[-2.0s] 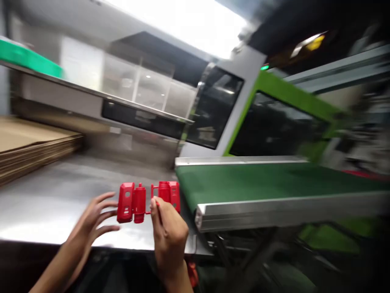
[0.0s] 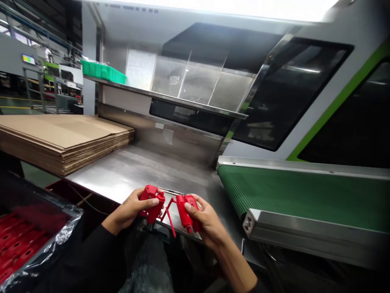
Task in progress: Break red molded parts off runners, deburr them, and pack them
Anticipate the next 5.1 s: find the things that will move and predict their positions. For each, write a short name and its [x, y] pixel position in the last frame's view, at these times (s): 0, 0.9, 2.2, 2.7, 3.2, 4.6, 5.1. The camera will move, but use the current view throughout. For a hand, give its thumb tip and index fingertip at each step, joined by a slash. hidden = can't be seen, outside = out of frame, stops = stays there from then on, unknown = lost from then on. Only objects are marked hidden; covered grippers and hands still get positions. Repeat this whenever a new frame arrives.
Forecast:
red molded plastic housing: [152, 203] [154, 205] hidden hidden hidden [156, 233] [153, 236]
red plastic runner: [169, 215] [174, 206] hidden hidden hidden hidden hidden

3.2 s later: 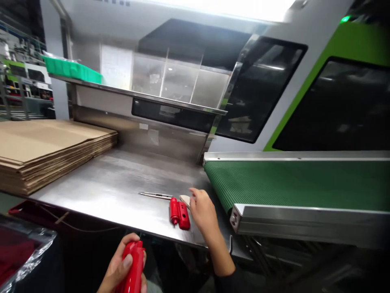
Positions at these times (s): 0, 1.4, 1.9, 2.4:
red molded plastic housing: hidden [134, 249] [131, 253] [127, 261]
slim metal utility knife: [156, 195] hidden hidden [151, 257]

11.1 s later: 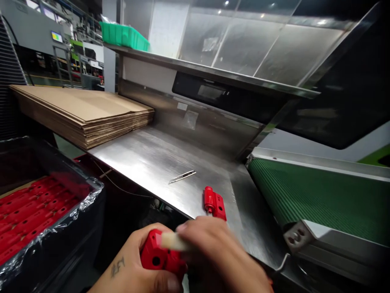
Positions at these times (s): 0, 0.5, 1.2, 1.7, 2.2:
red molded plastic housing: [161, 254] [145, 267] [154, 271] [155, 255] [165, 246]
beige half-round deburring pad: [174, 242] [166, 249] [155, 258] [163, 178] [163, 178]
left hand: [182, 284]/[176, 248] outside/[167, 277] outside/[171, 273] [147, 220]/[163, 217] [159, 214]/[173, 212]

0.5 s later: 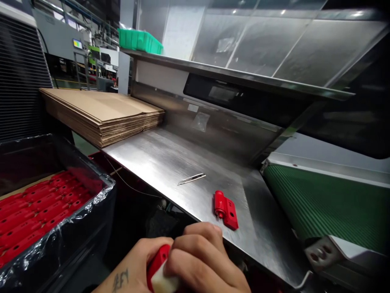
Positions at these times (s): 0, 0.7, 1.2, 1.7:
red molded plastic housing: [158, 264] [167, 269] [166, 255] [175, 247]
beige half-round deburring pad: [181, 248] [170, 256] [174, 179] [174, 179]
left hand: outside/[180, 277] outside/[183, 274] [159, 219]/[174, 217] [170, 215]/[183, 214]

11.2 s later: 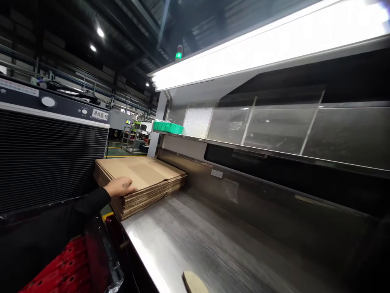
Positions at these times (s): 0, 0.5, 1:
brown cardboard sheet: [140, 171] [138, 170] [100, 192]
left hand: [137, 188]/[128, 187] [125, 185]/[116, 187] outside

